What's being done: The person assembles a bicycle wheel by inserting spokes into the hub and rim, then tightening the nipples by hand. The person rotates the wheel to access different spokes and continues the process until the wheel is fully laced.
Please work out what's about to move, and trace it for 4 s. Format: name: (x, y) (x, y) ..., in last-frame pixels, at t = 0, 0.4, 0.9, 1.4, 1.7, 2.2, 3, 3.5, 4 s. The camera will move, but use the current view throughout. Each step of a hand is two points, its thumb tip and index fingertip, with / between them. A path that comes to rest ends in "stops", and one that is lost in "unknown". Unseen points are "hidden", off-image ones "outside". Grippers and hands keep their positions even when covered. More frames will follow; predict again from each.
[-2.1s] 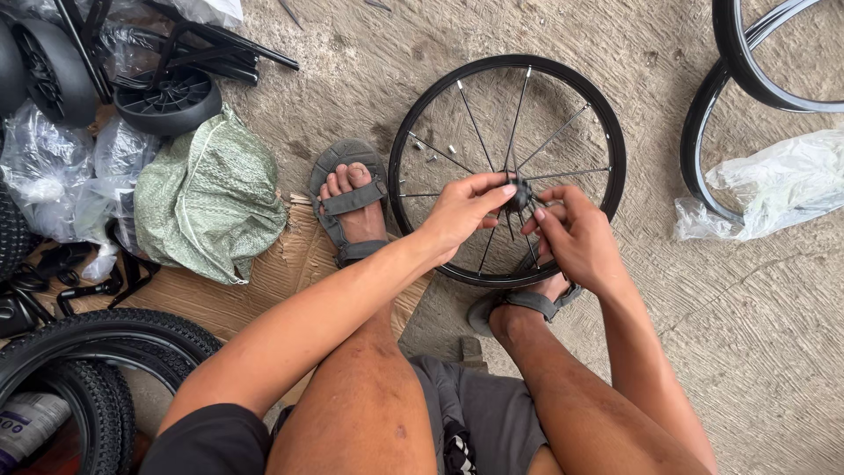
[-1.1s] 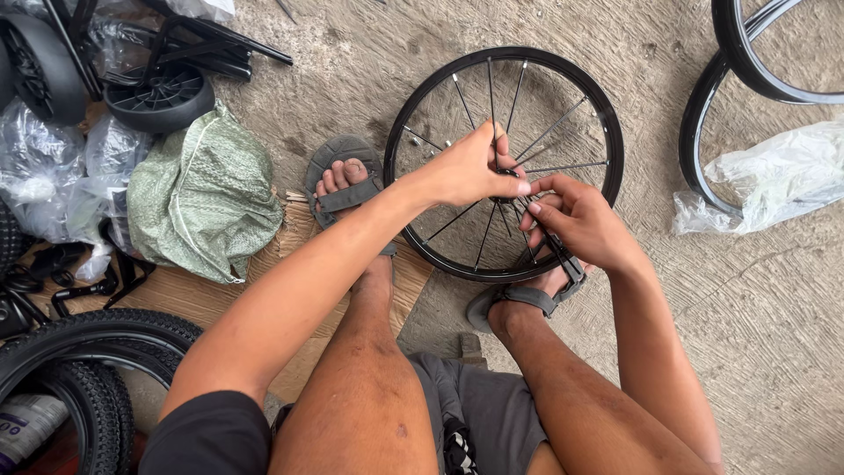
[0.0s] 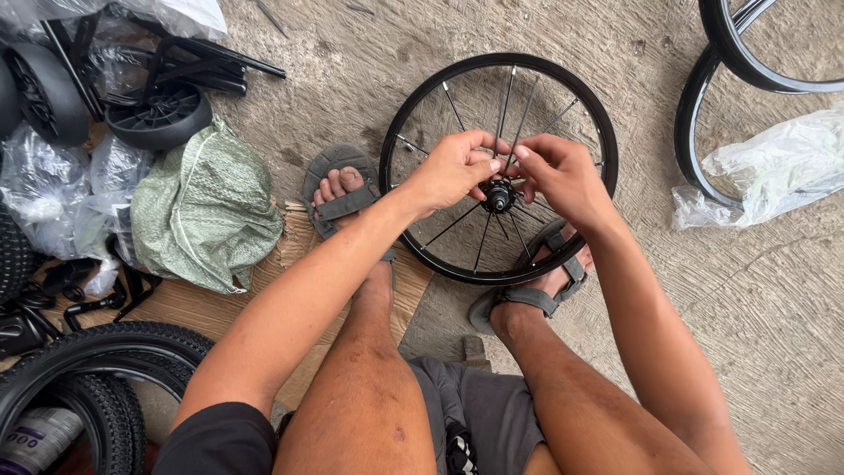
left hand: (496, 162)/(506, 152) (492, 138)/(498, 137) (491, 147)/(494, 149) (496, 145)/(500, 144) (497, 140)/(503, 142) (500, 131)/(501, 142) (506, 115)/(512, 122) (510, 116)/(516, 121) (505, 146)/(509, 144)
right hand: (520, 152)/(514, 154) (522, 133)/(523, 145) (523, 142)/(524, 152) (517, 139)/(519, 149) (518, 136)/(517, 144) (520, 132)/(519, 140) (566, 104)/(572, 91) (588, 103)/(595, 100) (584, 107)/(590, 113)

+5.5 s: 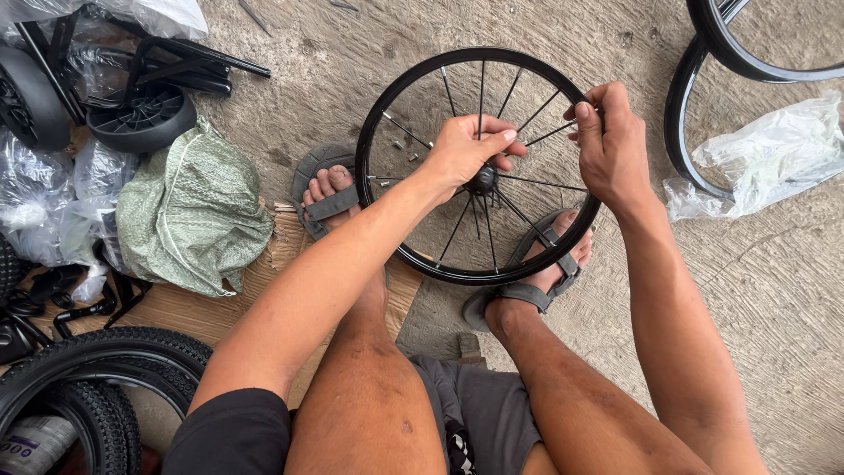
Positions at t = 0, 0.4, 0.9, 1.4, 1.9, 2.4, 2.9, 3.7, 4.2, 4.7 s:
black spoked bicycle wheel: (479, 168) (487, 171) (463, 190) (478, 191) (466, 195) (474, 198) (475, 199) (482, 207) stops
left hand: (514, 130)/(519, 129) (523, 136)/(530, 131) (490, 145)/(496, 136) (517, 144)/(524, 132) (491, 191)/(471, 155) (510, 247)/(486, 213) (500, 250)/(507, 210) (498, 251)/(511, 205) (497, 251)/(504, 197) (488, 252)/(495, 197)
right hand: (580, 102)/(586, 107) (592, 104)/(580, 81) (555, 93)/(537, 83) (566, 104)/(555, 87) (552, 112)/(547, 92) (579, 124)/(574, 106) (584, 126)/(581, 109) (592, 139)/(589, 122) (587, 137)/(586, 120) (583, 140)/(582, 119)

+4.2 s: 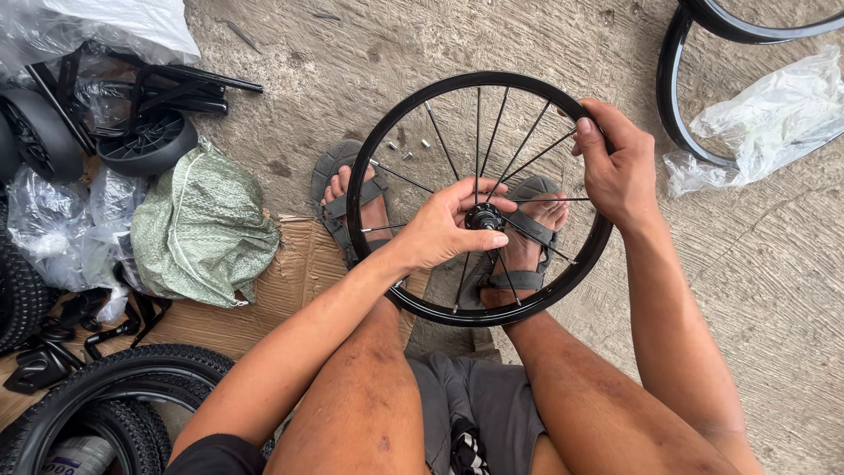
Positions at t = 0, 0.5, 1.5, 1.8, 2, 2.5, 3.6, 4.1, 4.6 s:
black spoked bicycle wheel: (480, 199) (478, 200) (468, 204) (466, 203) (465, 204) (468, 202) (487, 207) (498, 201) (486, 203)
left hand: (500, 242)/(504, 188) (492, 244)/(494, 189) (475, 224)/(471, 184) (472, 223)/(467, 186) (473, 223)/(466, 183) (478, 231)/(469, 186) (485, 288)/(488, 212) (485, 290)/(490, 213) (481, 257)/(481, 196)
right hand: (581, 121)/(579, 104) (577, 124)/(574, 104) (490, 212)/(492, 188) (486, 218)/(480, 200) (487, 211)/(478, 201) (484, 214)/(476, 204) (507, 267)/(499, 259) (510, 275)/(510, 267) (564, 186)/(566, 173)

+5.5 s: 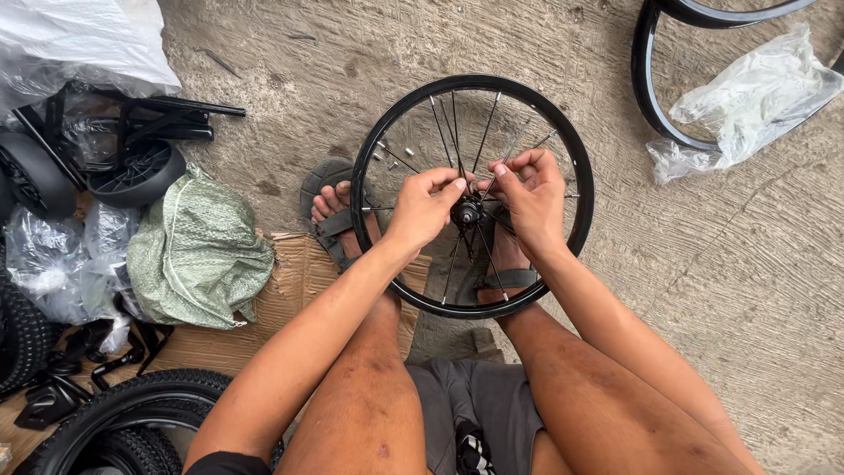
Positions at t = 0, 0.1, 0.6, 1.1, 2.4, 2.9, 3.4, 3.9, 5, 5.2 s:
left hand: (464, 182)/(472, 182) (462, 180)/(464, 182) (469, 179)/(466, 174) (471, 175)/(471, 163) (477, 186)/(479, 173) (478, 184)/(480, 172) (478, 181)/(479, 170) (479, 180)/(480, 168) (481, 181)/(478, 178) (482, 181)/(477, 177)
right hand: (501, 168)/(515, 163) (502, 168)/(516, 164) (503, 167)/(516, 162) (504, 161)/(519, 158) (520, 191)/(523, 177) (521, 191)/(523, 183) (524, 189)/(530, 187) (525, 188)/(530, 186) (521, 188)/(528, 185) (525, 180)/(528, 174)

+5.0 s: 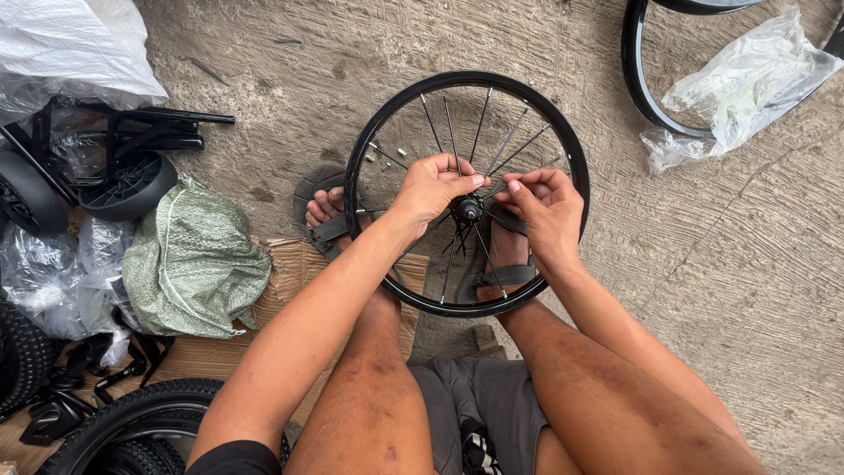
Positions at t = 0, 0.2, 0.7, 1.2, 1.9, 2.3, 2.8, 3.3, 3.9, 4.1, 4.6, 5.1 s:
black spoked bicycle wheel: (467, 194) (467, 194) (467, 195) (467, 194) (446, 202) (440, 213) (456, 202) (444, 186) (450, 190) stops
small silver spoke nipple: hidden hidden hidden hidden hidden hidden hidden hidden (495, 61) (504, 60) (509, 61) (518, 64)
left hand: (476, 178)/(473, 175) (476, 178)/(472, 174) (475, 175)/(479, 167) (482, 171)/(489, 168) (446, 199)/(460, 189) (415, 233)/(430, 225) (465, 180)/(472, 173) (461, 148)/(464, 140) (456, 155)/(459, 145) (466, 160)/(469, 151) stops
right hand: (517, 183)/(523, 180) (519, 175)/(523, 169) (486, 155)/(485, 168) (550, 97)/(568, 82) (517, 62)/(505, 48) (417, 160)/(407, 147) (550, 74)/(548, 83) (516, 78)/(509, 74) (497, 48)/(488, 43) (504, 51)/(494, 42) (511, 51)/(501, 43) (518, 52)/(508, 44)

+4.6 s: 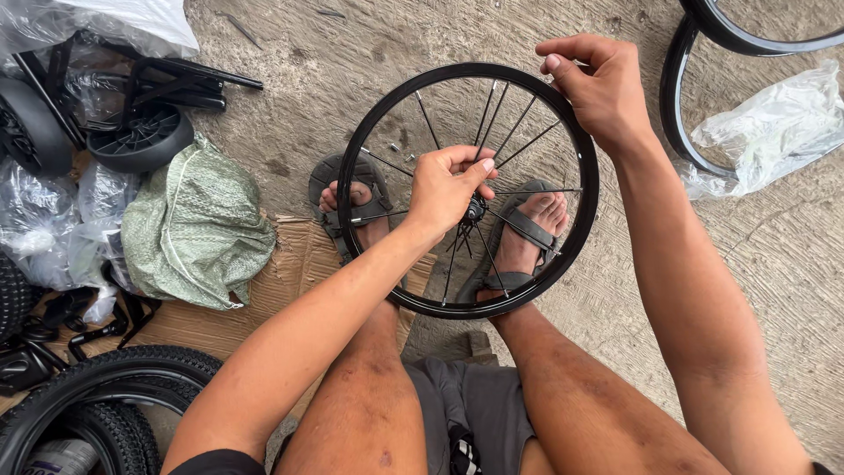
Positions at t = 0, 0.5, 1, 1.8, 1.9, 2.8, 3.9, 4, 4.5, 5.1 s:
black spoked bicycle wheel: (468, 191) (470, 193) (473, 192) (468, 224) (468, 223) (472, 223) stops
small silver spoke nipple: (545, 70) (552, 74) (560, 86) (585, 173) (585, 174) (592, 172) (592, 176) (591, 172) (590, 173) (595, 177)
left hand: (489, 162)/(492, 155) (490, 164)/(493, 156) (503, 153)/(507, 145) (490, 228)/(501, 215) (490, 229)/(501, 216) (493, 227)/(505, 215) stops
right hand: (549, 60)/(539, 50) (555, 62)/(546, 52) (561, 65)/(563, 61) (598, 174)/(591, 158) (594, 181)/(591, 160) (600, 183)/(589, 158) (594, 181)/(598, 169) (605, 188)/(602, 150) (600, 186)/(602, 160) (616, 186)/(605, 173)

